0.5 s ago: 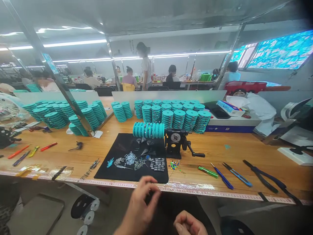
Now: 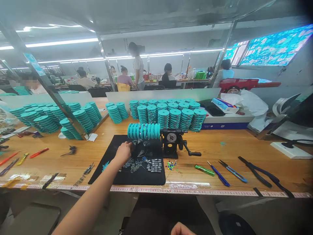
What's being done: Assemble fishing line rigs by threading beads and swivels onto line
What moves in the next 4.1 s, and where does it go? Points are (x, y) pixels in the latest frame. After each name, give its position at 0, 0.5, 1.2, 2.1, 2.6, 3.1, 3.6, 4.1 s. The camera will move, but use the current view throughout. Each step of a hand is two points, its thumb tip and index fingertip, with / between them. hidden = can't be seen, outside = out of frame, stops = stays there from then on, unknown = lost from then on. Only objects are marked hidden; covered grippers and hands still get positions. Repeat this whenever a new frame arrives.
small rig sleeve bead: hidden (153, 199) (168, 229) (163, 231) (163, 229) stops
left hand: (136, 146)/(135, 144) (152, 197)/(148, 196) outside (161, 226)/(157, 215) (163, 227)/(158, 216) stops

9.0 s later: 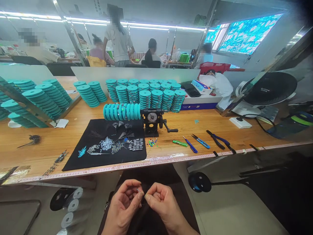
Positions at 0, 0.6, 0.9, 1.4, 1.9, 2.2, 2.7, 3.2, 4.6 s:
left hand: (144, 191)/(141, 185) (144, 191)/(140, 185) (142, 191)/(139, 185) (141, 196)/(140, 198) (139, 193)/(140, 192) (144, 193)/(145, 201) (141, 191)/(140, 191) stops
right hand: (145, 197)/(150, 202) (145, 196)/(149, 201) (146, 196)/(149, 201) (146, 189)/(145, 195) (149, 189)/(147, 196) (148, 191)/(145, 197) (150, 197)/(148, 205) (149, 199)/(147, 208) (147, 201)/(147, 206)

